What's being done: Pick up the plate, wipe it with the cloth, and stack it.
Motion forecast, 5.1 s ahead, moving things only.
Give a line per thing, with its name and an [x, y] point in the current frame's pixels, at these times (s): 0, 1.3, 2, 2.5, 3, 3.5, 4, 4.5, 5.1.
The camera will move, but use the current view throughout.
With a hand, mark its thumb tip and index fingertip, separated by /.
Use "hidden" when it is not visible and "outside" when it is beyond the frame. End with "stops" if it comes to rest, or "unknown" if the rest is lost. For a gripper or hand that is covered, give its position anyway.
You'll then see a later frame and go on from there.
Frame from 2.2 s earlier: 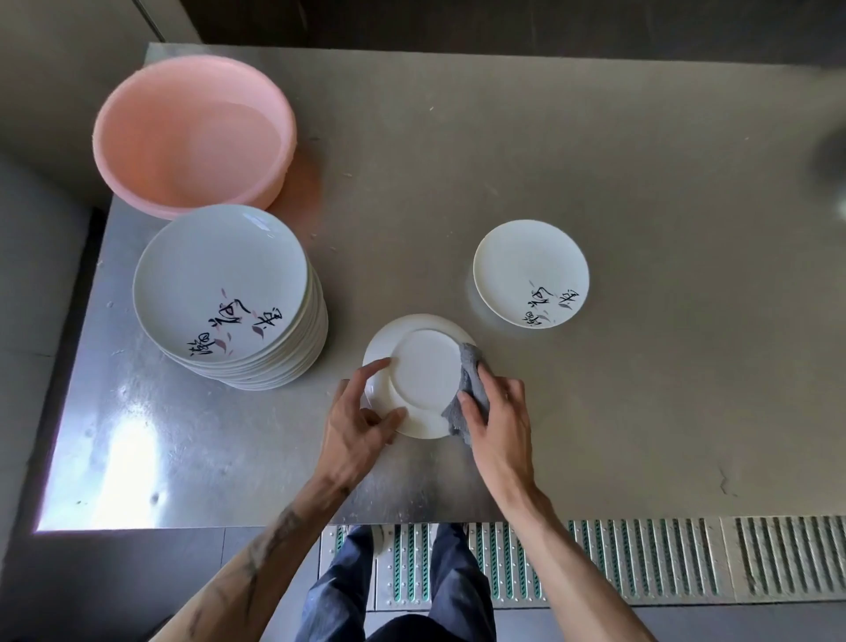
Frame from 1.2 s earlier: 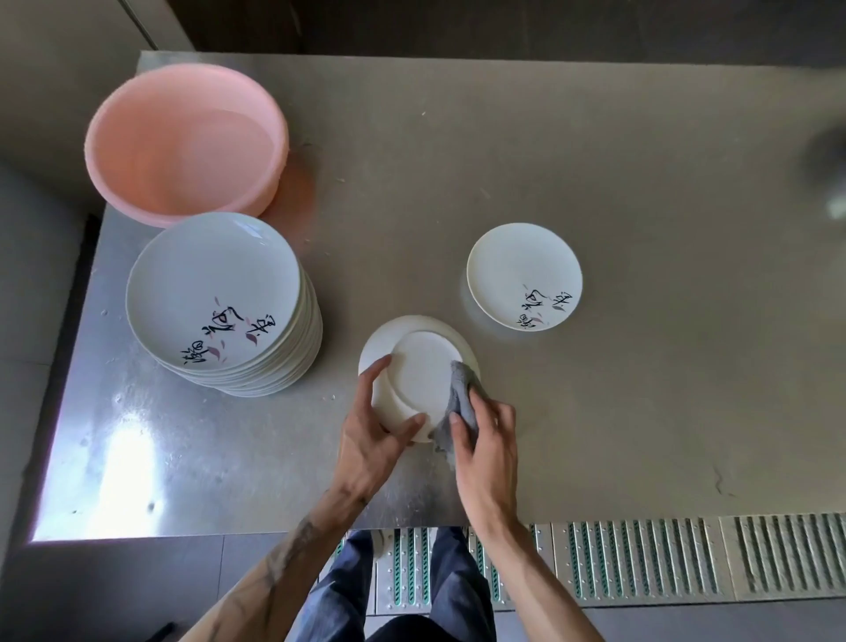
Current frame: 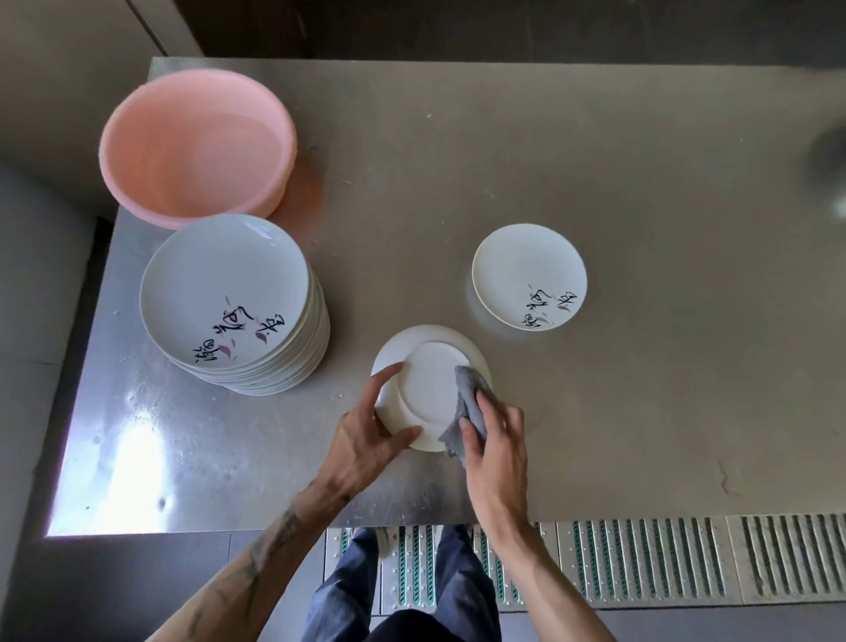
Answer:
grey cloth: [467, 409] [469, 397] [469, 403] [467, 389] [461, 399] [462, 401] [465, 394] [455, 401] [484, 399]
white plate with calligraphy: [431, 388] [428, 369] [430, 374] [434, 359] [436, 370] [436, 370] [432, 369] [434, 371] [428, 355]
left hand: [416, 429]/[398, 367] [406, 413]/[398, 363] [413, 407]/[405, 364] [409, 402]/[398, 360] [419, 411]/[404, 391] [418, 402]/[406, 393] [410, 410]/[408, 376] [424, 416]/[417, 380] [415, 386]/[407, 356]
right hand: [465, 423]/[476, 389] [463, 414]/[479, 382] [464, 422]/[479, 389] [467, 405]/[480, 374] [454, 420]/[466, 388] [457, 422]/[466, 388] [463, 415]/[472, 381] [452, 425]/[460, 391] [492, 417]/[494, 386]

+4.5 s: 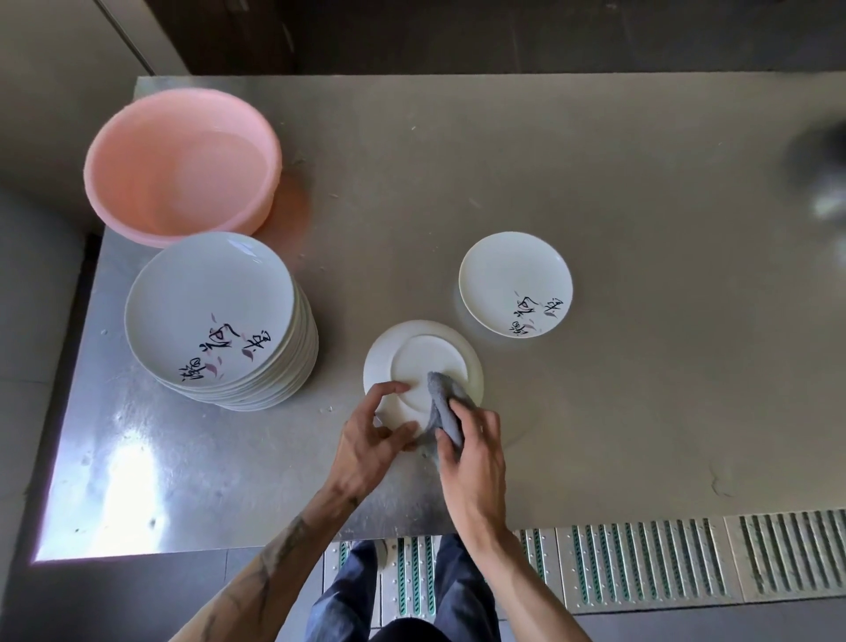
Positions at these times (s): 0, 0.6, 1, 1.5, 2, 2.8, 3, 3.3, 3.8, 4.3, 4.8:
grey cloth: [444, 410] [474, 407] [500, 400] [499, 394] [500, 392] [472, 374] [447, 372] [441, 380] [444, 382] [497, 373] [426, 387]
white plate with calligraphy: [423, 381] [415, 365] [430, 283] [520, 250] [523, 277] stops
white plate with calligraphy: [209, 310] [209, 310] [209, 310] [209, 310] [209, 310] [209, 310] [209, 310] [207, 313] [199, 312] [395, 423] [413, 408]
left hand: [414, 426]/[406, 390] [403, 397]/[395, 367] [411, 325]/[399, 301] [483, 274]/[487, 270] [489, 316]/[491, 310] [221, 290]/[211, 276] [172, 330]/[94, 314] [167, 324]/[129, 335] [128, 315]/[109, 318] [343, 409]/[334, 407] [385, 426]/[358, 377]
right hand: [442, 434]/[449, 400] [482, 426]/[483, 394] [509, 415]/[510, 387] [511, 411]/[508, 377] [513, 409]/[511, 377] [486, 384]/[481, 357] [463, 382]/[453, 355] [457, 391]/[449, 361] [461, 392]/[453, 360] [513, 387]/[507, 356] [439, 400]/[433, 376]

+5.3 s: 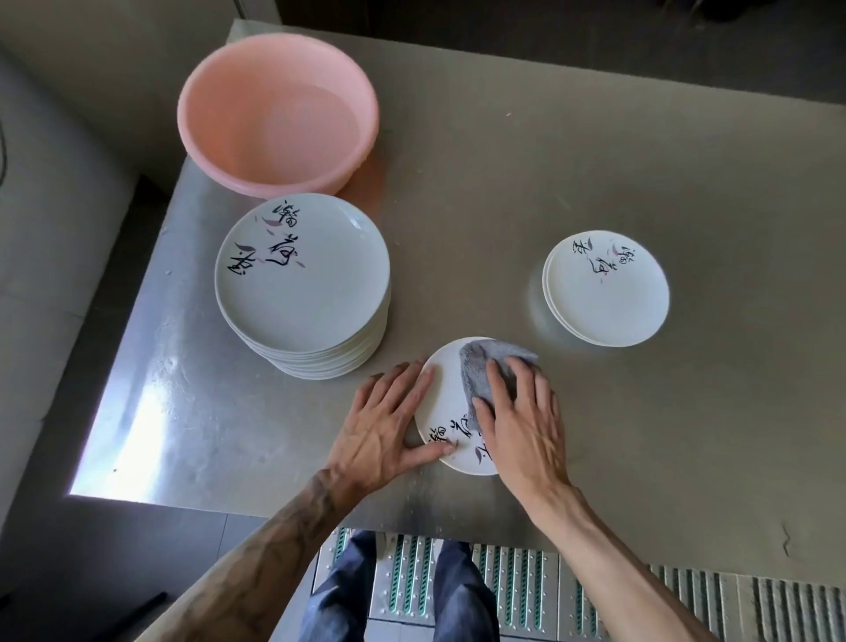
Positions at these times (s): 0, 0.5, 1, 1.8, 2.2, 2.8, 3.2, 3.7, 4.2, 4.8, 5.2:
grey cloth: [490, 375] [497, 395] [509, 384] [501, 388] [492, 395] [508, 374] [505, 384] [506, 399] [469, 393] [455, 384] [515, 365]
white plate with calligraphy: [476, 405] [480, 401] [479, 393] [475, 376] [472, 373] [483, 372] [476, 368] [488, 376] [489, 379] [483, 369] [487, 376]
left hand: [451, 445]/[426, 365] [451, 439]/[425, 363] [452, 436]/[423, 362] [444, 426]/[418, 393] [453, 421]/[427, 406] [447, 418]/[443, 369] [446, 418]/[435, 383] [447, 418]/[437, 389] [443, 422]/[425, 397] [439, 415]/[417, 395] [442, 415]/[422, 399]
right hand: [484, 402]/[500, 367] [496, 407]/[501, 372] [508, 404]/[509, 364] [486, 416]/[499, 373] [478, 430]/[487, 390] [501, 402]/[504, 363] [500, 410]/[501, 374] [496, 434]/[499, 394] [466, 423]/[461, 387] [461, 417]/[444, 384] [509, 394]/[510, 358]

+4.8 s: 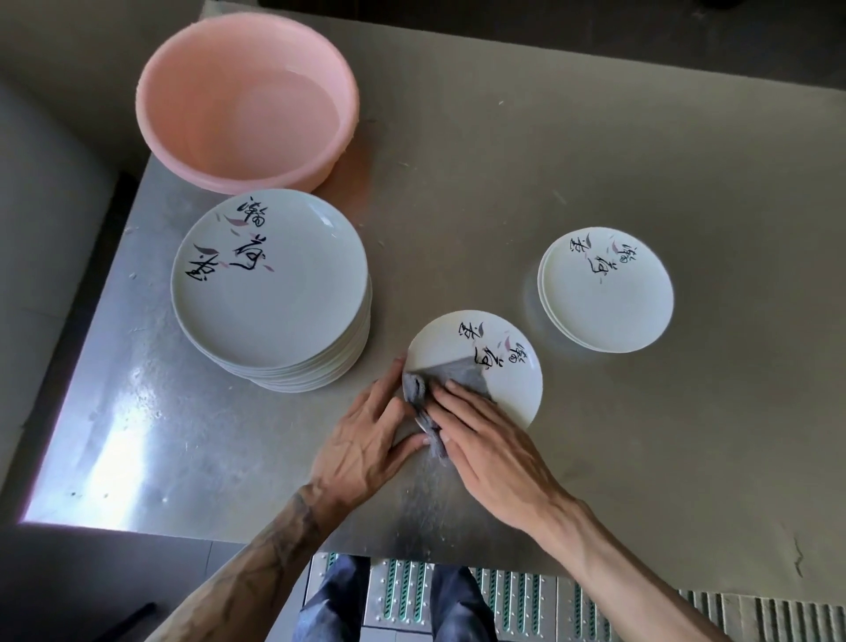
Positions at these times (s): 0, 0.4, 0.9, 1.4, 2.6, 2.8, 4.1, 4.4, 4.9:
grey cloth: [443, 396] [508, 374] [466, 393] [546, 407] [511, 392] [515, 382] [513, 410] [525, 399] [506, 421]
white plate with calligraphy: [473, 379] [478, 386] [470, 379] [478, 380] [459, 407] [458, 393] [466, 387] [462, 382] [458, 396]
left hand: [426, 429]/[403, 407] [430, 429]/[408, 412] [431, 432]/[409, 409] [434, 422]/[432, 400] [455, 461]/[422, 359] [443, 436]/[422, 349] [448, 428]/[425, 351] [429, 406]/[407, 344] [461, 445]/[427, 361]
right hand: [449, 432]/[431, 396] [501, 405]/[503, 366] [466, 429]/[458, 392] [569, 422]/[562, 399] [508, 421]/[511, 384] [510, 406]/[516, 369] [492, 438]/[511, 406] [506, 422]/[526, 392] [486, 450]/[507, 417]

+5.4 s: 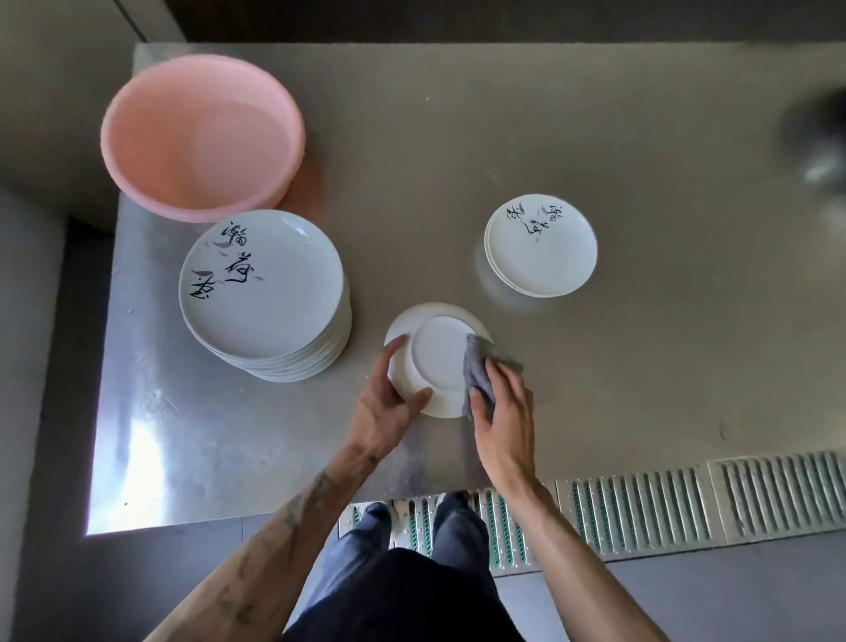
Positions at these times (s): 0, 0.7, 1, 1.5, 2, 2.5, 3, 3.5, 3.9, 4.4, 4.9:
grey cloth: [484, 368] [490, 364] [490, 357] [499, 362] [497, 364] [488, 375] [490, 393] [527, 354] [541, 346] [542, 355] [533, 353]
white plate with calligraphy: [439, 360] [451, 353] [454, 349] [462, 356] [459, 351] [466, 351] [466, 339] [532, 202] [554, 222] [547, 239] [547, 241]
left hand: [429, 390]/[406, 339] [437, 387]/[414, 341] [433, 380]/[418, 341] [437, 385]/[424, 355] [436, 388]/[424, 354] [441, 383]/[429, 344] [438, 369]/[421, 344] [493, 225]/[495, 217] [505, 248]/[525, 249] [517, 280]/[514, 277] [507, 254]/[498, 247]
right hand: [473, 393]/[485, 363] [477, 392]/[488, 359] [476, 386]/[486, 355] [486, 385]/[492, 361] [482, 390]/[486, 363] [477, 400]/[480, 378] [497, 410]/[491, 396] [538, 356]/[538, 338] [552, 347]/[549, 329] [553, 355]/[549, 338] [546, 355]/[543, 337]

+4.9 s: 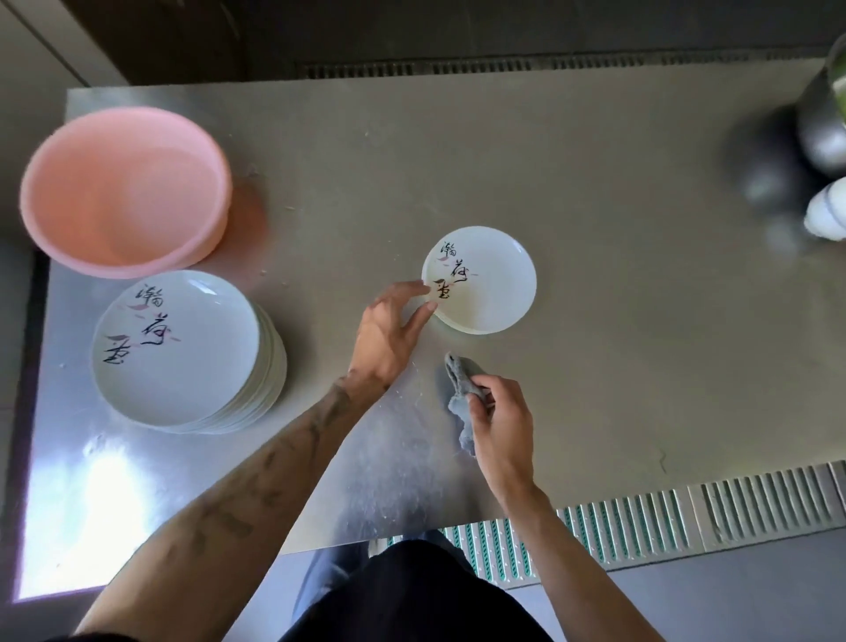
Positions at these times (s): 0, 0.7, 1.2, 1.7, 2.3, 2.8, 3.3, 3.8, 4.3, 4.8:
grey cloth: [464, 397] [407, 402] [402, 411] [409, 406] [437, 396] [393, 375] [410, 375] [398, 373] [411, 396] [379, 413]
white plate with calligraphy: [176, 348] [185, 347] [180, 351] [177, 349] [382, 418] [388, 405] [388, 406] [391, 405] [393, 398] [394, 391]
left hand: [431, 301]/[426, 292] [147, 359]/[104, 360] [129, 358]/[94, 361] [115, 363]/[86, 370] [344, 416]/[325, 420] [377, 438]/[333, 381] [380, 454]/[332, 380] [383, 453]/[333, 380] [381, 451]/[329, 385] [367, 442]/[334, 414]
right hand: [477, 398]/[473, 381] [419, 398]/[414, 381] [413, 408]/[408, 389] [421, 402]/[415, 384] [451, 398]/[447, 381] [394, 402]/[390, 374] [403, 409]/[405, 374] [396, 399]/[396, 363] [403, 426]/[399, 387] [382, 437]/[371, 413]

